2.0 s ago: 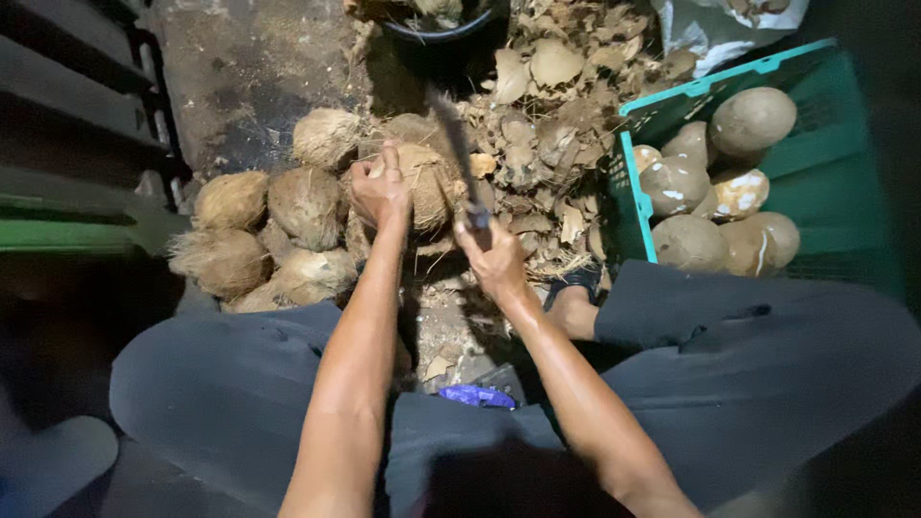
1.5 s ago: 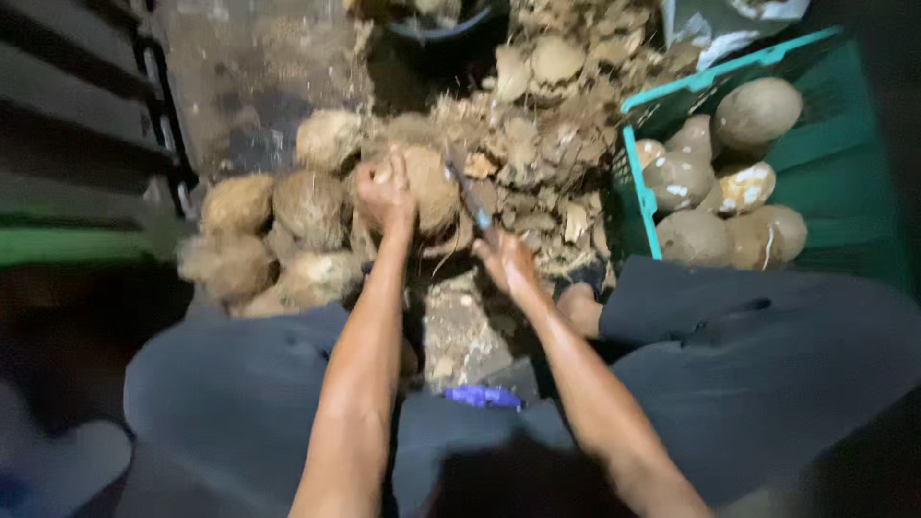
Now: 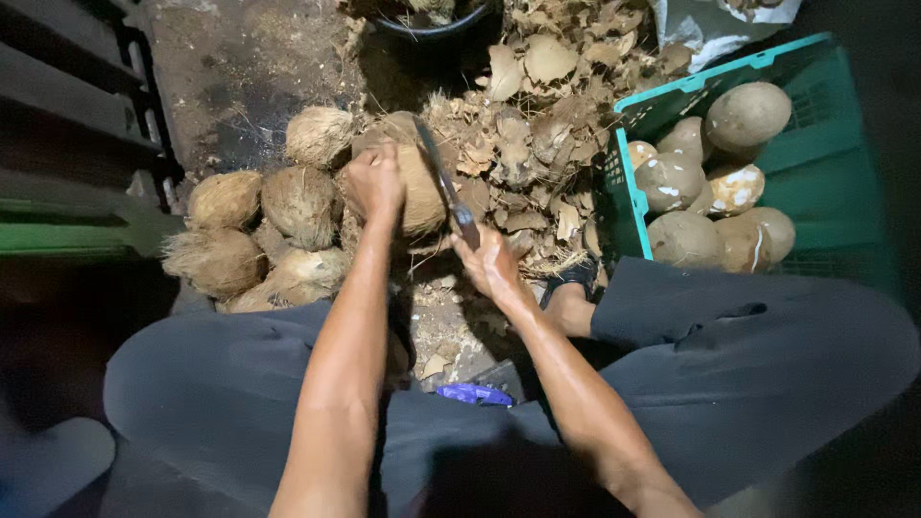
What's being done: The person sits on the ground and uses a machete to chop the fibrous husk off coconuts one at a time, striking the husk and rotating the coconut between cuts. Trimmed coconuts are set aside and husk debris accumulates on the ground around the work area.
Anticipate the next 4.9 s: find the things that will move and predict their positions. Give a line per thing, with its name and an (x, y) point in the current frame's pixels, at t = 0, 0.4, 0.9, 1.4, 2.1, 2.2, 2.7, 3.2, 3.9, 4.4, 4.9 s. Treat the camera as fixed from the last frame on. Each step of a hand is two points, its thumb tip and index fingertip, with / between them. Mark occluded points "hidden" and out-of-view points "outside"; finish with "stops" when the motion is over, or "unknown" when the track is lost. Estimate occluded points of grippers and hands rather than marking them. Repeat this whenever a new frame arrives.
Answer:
machete with dark blade: (445, 181) (468, 178) (457, 194) (494, 144) (503, 132) (464, 158) (460, 194) (453, 200) (501, 129) (484, 134) (465, 181)
left hand: (390, 139)/(387, 156) (393, 139)/(389, 156) (397, 156)/(377, 150) (384, 127)/(387, 150) (386, 131)/(384, 152) (388, 133)/(383, 150) (394, 141)/(385, 146) (378, 151)/(376, 149) (380, 132)/(380, 158) (386, 136)/(387, 148) (399, 139)/(387, 149)
right hand: (454, 230)/(466, 246) (466, 227)/(473, 236) (451, 245)/(474, 259) (471, 221)/(478, 241) (460, 217)/(468, 234) (460, 218)/(465, 234) (450, 237)/(467, 234) (446, 252)/(470, 263) (471, 224)/(479, 247) (459, 225)/(472, 236) (466, 232)/(471, 236)

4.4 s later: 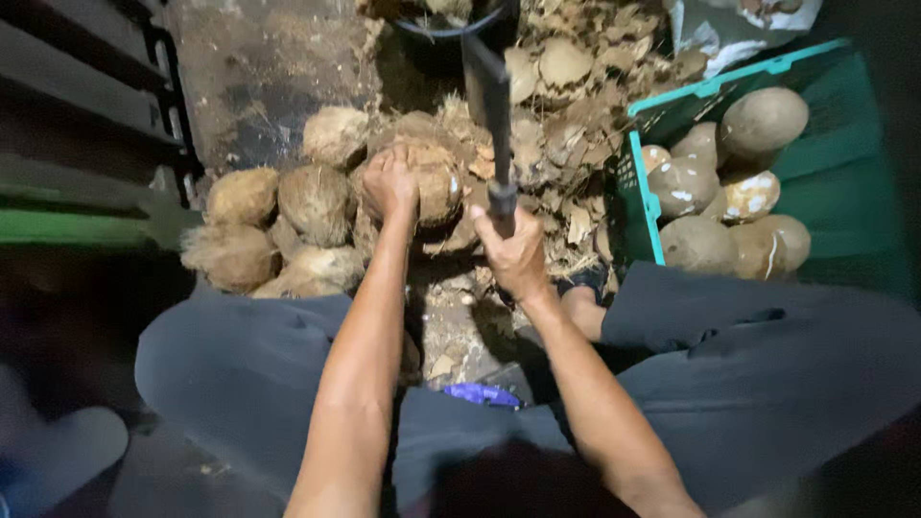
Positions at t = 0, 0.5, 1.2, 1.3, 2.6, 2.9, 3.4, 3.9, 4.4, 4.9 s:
machete with dark blade: (497, 137) (476, 183) (465, 186) (469, 171) (453, 181) (431, 188) (467, 182) (464, 173) (485, 144) (471, 163)
left hand: (400, 137)/(400, 149) (412, 140)/(400, 150) (407, 155)/(393, 157) (407, 152)/(392, 155) (389, 138)/(387, 169) (389, 140)/(393, 170) (401, 138)/(391, 161) (397, 141)/(387, 151) (396, 141)/(386, 157) (399, 146)/(390, 161)
right hand: (470, 226)/(482, 238) (476, 234)/(481, 238) (468, 238)/(484, 256) (469, 233)/(483, 251) (467, 245)/(475, 241) (469, 245)/(471, 236) (466, 235)/(482, 253) (463, 229)/(477, 250) (462, 230)/(474, 254) (461, 228)/(471, 247)

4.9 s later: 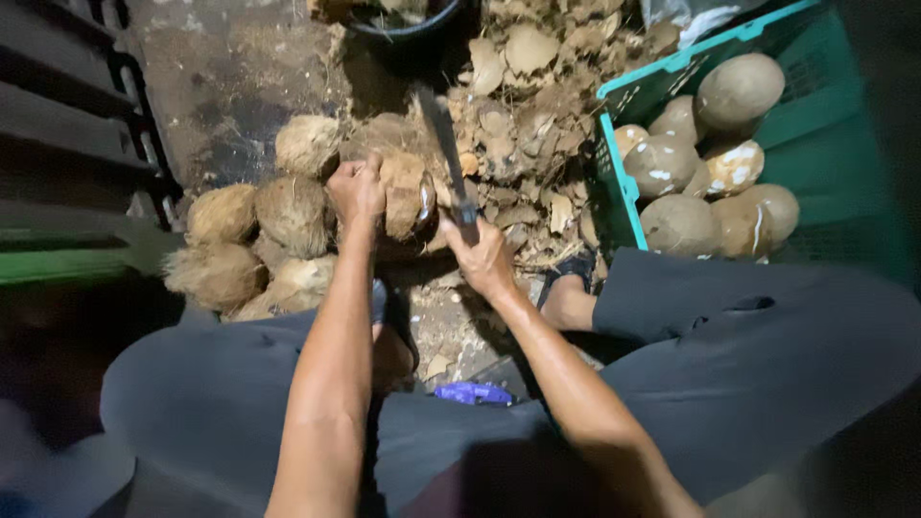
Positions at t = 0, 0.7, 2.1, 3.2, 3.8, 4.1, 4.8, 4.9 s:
machete with dark blade: (449, 158) (453, 180) (460, 133) (444, 177) (475, 116) (440, 159) (456, 183) (454, 172)

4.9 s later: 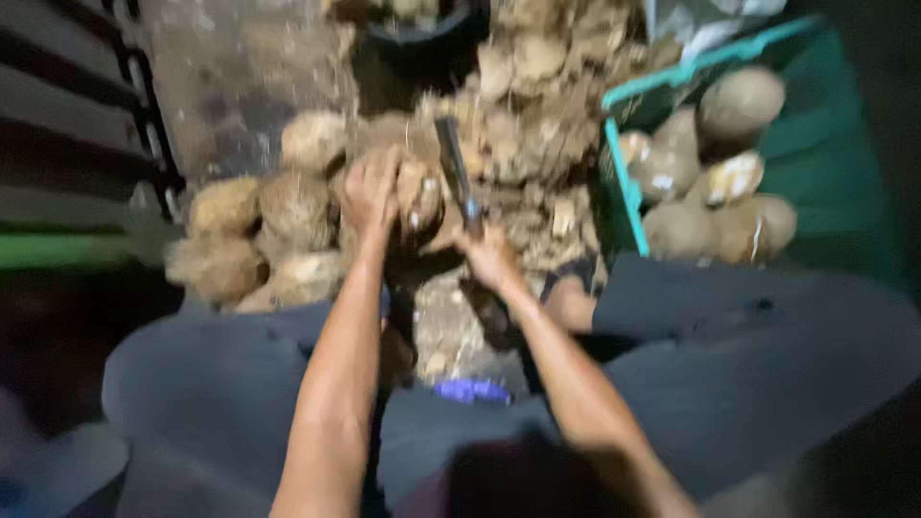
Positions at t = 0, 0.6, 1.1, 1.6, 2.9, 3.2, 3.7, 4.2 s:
machete with dark blade: (458, 173) (449, 176) (447, 158) (448, 139) (454, 188) (504, 109) (497, 135) (438, 173)
right hand: (452, 231)/(467, 243) (453, 231)/(475, 249) (451, 230)/(471, 250) (454, 226)/(467, 244) (452, 241)/(467, 237) (472, 219)/(479, 220) (460, 218)/(468, 239) (444, 230)/(457, 243)

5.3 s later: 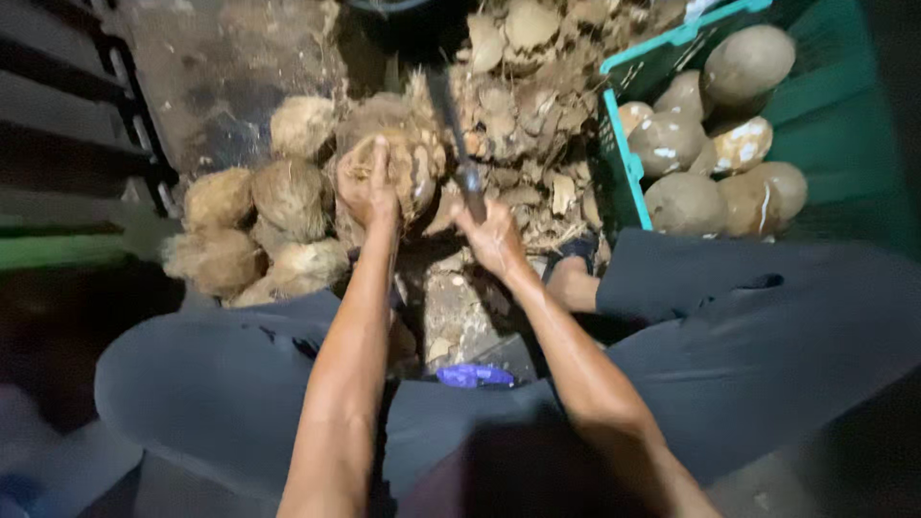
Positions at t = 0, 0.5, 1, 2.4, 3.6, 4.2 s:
machete with dark blade: (453, 141) (439, 159) (456, 169) (445, 178) (440, 144) (469, 118)
left hand: (381, 134)/(361, 138) (387, 143)/(358, 158) (399, 150)/(364, 160) (350, 136)/(338, 161) (374, 116)/(355, 131) (375, 120)/(350, 131)
right hand: (452, 209)/(471, 227) (451, 217)/(463, 225) (464, 223)/(475, 230) (454, 231)/(469, 234) (440, 211)/(460, 232) (455, 199)/(464, 218)

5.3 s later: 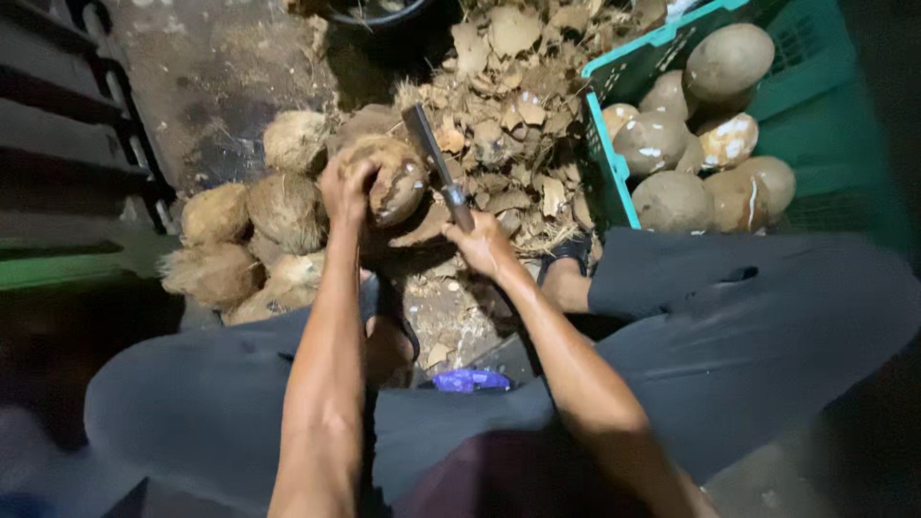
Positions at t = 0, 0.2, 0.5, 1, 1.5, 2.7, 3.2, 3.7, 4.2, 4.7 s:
machete with dark blade: (436, 161) (447, 126) (432, 156) (440, 136) (443, 123) (476, 116) (427, 166) (443, 166) (437, 157) (436, 171)
left hand: (374, 151)/(360, 144) (375, 133)/(362, 136) (369, 137)/(360, 142) (376, 142)/(355, 141) (376, 141)/(362, 144) (373, 141)/(345, 144) (373, 144)/(352, 147) (378, 146)/(352, 148) (380, 153)/(357, 144) (384, 152)/(349, 158)
right hand: (442, 226)/(462, 237) (449, 211)/(459, 223) (442, 220)/(462, 231) (444, 214)/(463, 233) (449, 212)/(461, 230) (462, 204)/(470, 217) (440, 217)/(457, 234) (447, 217)/(462, 234) (445, 221)/(465, 236) (449, 225)/(462, 240)

